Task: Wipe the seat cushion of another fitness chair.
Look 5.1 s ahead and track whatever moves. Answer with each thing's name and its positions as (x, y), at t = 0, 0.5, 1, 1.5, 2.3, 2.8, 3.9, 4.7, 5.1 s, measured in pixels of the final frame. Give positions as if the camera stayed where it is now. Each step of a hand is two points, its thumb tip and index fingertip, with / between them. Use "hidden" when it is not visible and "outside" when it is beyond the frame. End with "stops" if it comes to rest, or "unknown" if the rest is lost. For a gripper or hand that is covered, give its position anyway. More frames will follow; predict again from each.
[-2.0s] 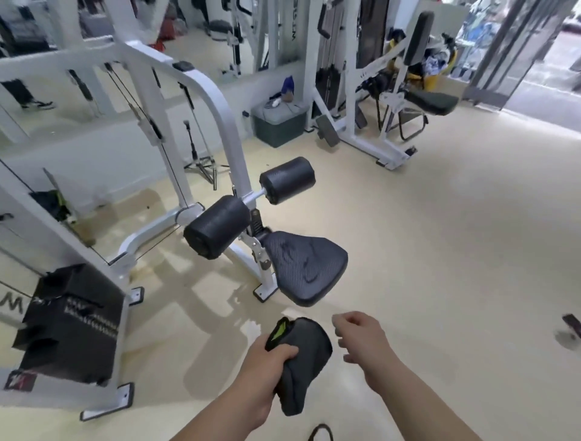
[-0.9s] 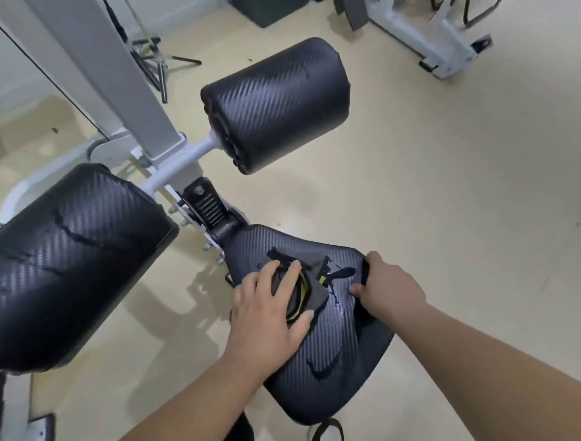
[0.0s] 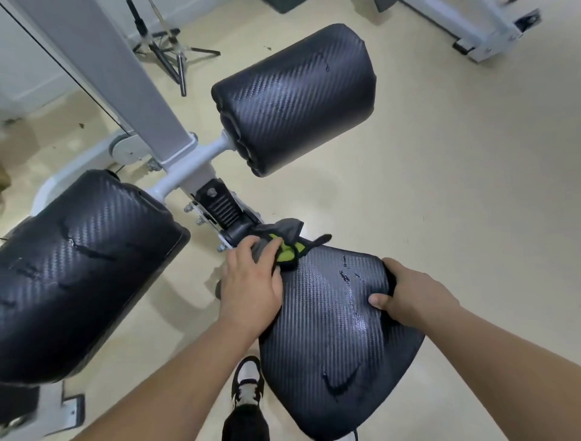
grey and green cleaning rag: (277, 247) (312, 245) (349, 247) (369, 260) (364, 396) (269, 275) (299, 239) (426, 335) (309, 275)
left hand: (274, 272)/(273, 243) (312, 261)/(292, 228) (351, 264)/(340, 241) (370, 275)/(357, 249) (360, 431)/(354, 379) (273, 296)/(258, 268) (301, 257)/(293, 227) (408, 358)/(421, 328) (308, 298)/(302, 267)
right hand: (371, 294)/(380, 263) (371, 291)/(380, 259) (371, 291)/(380, 259) (409, 312)/(400, 277) (409, 312)/(402, 278) (329, 283)/(346, 268) (358, 275)/(374, 258) (466, 340)/(451, 328) (412, 344)/(420, 347)

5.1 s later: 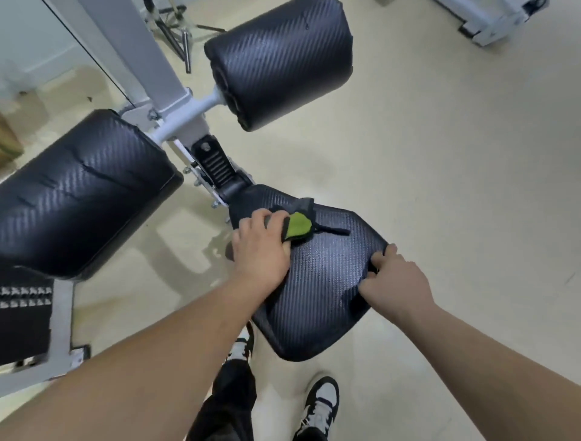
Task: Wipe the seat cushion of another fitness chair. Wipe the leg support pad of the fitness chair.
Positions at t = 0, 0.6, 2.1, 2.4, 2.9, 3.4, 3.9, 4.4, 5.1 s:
grey and green cleaning rag: (290, 225) (243, 287) (60, 113) outside outside (49, 108) outside (60, 125) (39, 119)
left hand: (288, 245)/(285, 218) (231, 296)/(232, 276) (61, 161)/(58, 91) outside outside (37, 140)/(39, 100) outside (64, 171)/(55, 123) (37, 151)/(29, 112)
right hand: (374, 281)/(379, 281) (293, 237)/(290, 255) (121, 130)/(107, 139) (109, 125)/(119, 132) (129, 143)/(137, 150) (107, 125)/(113, 125) (88, 109)/(100, 112) (110, 128)/(120, 141) (144, 145)/(132, 139)

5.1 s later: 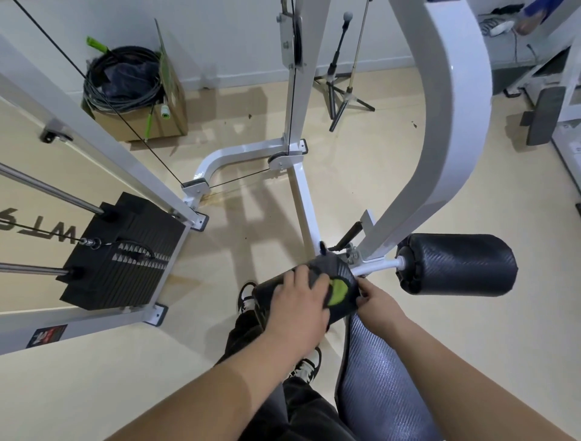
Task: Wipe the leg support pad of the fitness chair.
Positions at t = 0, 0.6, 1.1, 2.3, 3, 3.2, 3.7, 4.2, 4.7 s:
grey and green cleaning rag: (331, 284) (277, 291) (353, 296) (281, 279) (350, 272) (333, 277) (339, 276) (345, 274) (307, 274)
left hand: (327, 306)/(325, 272) (273, 297)/(268, 272) (334, 318)/(348, 289) (275, 279)/(270, 267) (342, 290)/(348, 263) (324, 297)/(329, 268) (337, 301)/(335, 271) (330, 290)/(341, 259) (306, 278)/(294, 264)
right hand: (361, 302)/(346, 281) (360, 278)/(347, 283) (367, 282)/(355, 287) (353, 287)/(349, 285) (359, 299)/(345, 289) (355, 292)/(342, 279) (359, 294)/(346, 280) (365, 307)/(344, 289) (368, 311)/(344, 278)

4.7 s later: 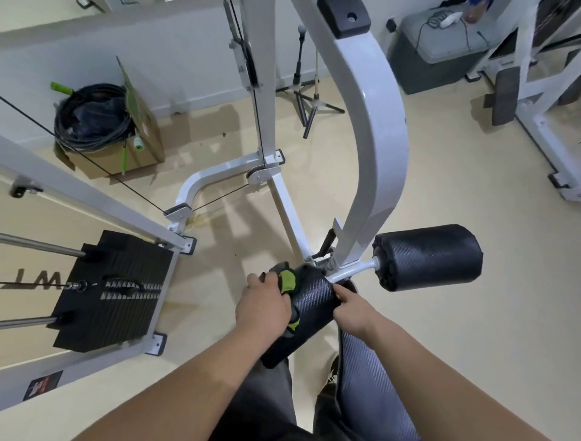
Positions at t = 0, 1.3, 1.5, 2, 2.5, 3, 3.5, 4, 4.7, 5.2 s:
grey and green cleaning rag: (284, 289) (278, 305) (294, 288) (277, 317) (403, 304) (424, 246) (456, 242) (472, 237) (450, 234) (421, 244)
left hand: (283, 293)/(271, 281) (279, 316)/(268, 295) (298, 293)/(285, 278) (281, 334)/(267, 310) (403, 303)/(395, 281) (419, 253)/(412, 222) (447, 255)/(445, 226) (470, 254)/(463, 224) (450, 244)/(443, 223) (421, 253)/(414, 233)
right hand: (344, 316)/(321, 287) (337, 321)/(328, 276) (344, 326)/(324, 288) (364, 335)/(331, 299) (441, 290)/(431, 290) (480, 251)/(469, 240) (475, 242)/(468, 249) (480, 245)/(466, 249) (475, 252)/(478, 264) (472, 258)/(471, 251)

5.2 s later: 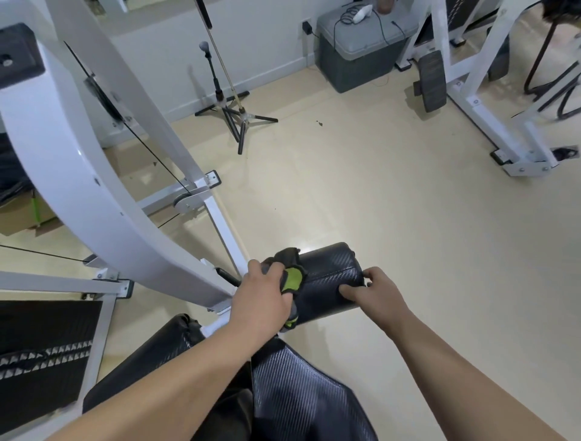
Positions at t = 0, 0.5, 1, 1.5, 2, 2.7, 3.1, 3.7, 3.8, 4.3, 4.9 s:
grey and green cleaning rag: (288, 279) (315, 261) (306, 277) (276, 283) (280, 284) (322, 270) (272, 285) (274, 285) (292, 274) (271, 278) (303, 292)
left hand: (286, 290)/(281, 267) (313, 268)/(305, 253) (301, 304)/(296, 260) (273, 285)/(268, 260) (278, 299)/(287, 264) (326, 296)/(322, 261) (269, 289)/(261, 262) (269, 288)/(273, 256) (293, 281)/(299, 254) (271, 291)/(274, 258) (293, 325)/(313, 283)
right hand: (347, 285)/(353, 275) (348, 280)/(347, 267) (351, 301)/(354, 282) (347, 277)/(348, 271) (352, 298)/(355, 287) (346, 266)/(343, 268) (347, 260)/(345, 258) (353, 290)/(354, 273) (353, 290)/(352, 276) (356, 281)/(352, 267) (358, 286)/(353, 270)

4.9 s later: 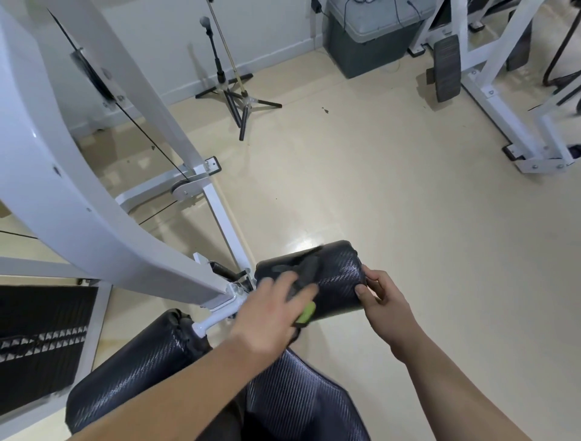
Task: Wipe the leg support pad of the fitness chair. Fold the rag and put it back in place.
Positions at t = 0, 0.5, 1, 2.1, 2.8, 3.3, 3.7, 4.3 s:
grey and green cleaning rag: (301, 293) (367, 261) (296, 276) (239, 353) outside hidden hidden hidden
left hand: (289, 327)/(312, 283) (361, 263)/(373, 243) (299, 290)/(296, 266) (237, 370)/(245, 332) outside unknown
right hand: (360, 288)/(355, 271) (370, 299)/(359, 285) (364, 305)/(361, 283) (360, 298)/(350, 299) outside unknown

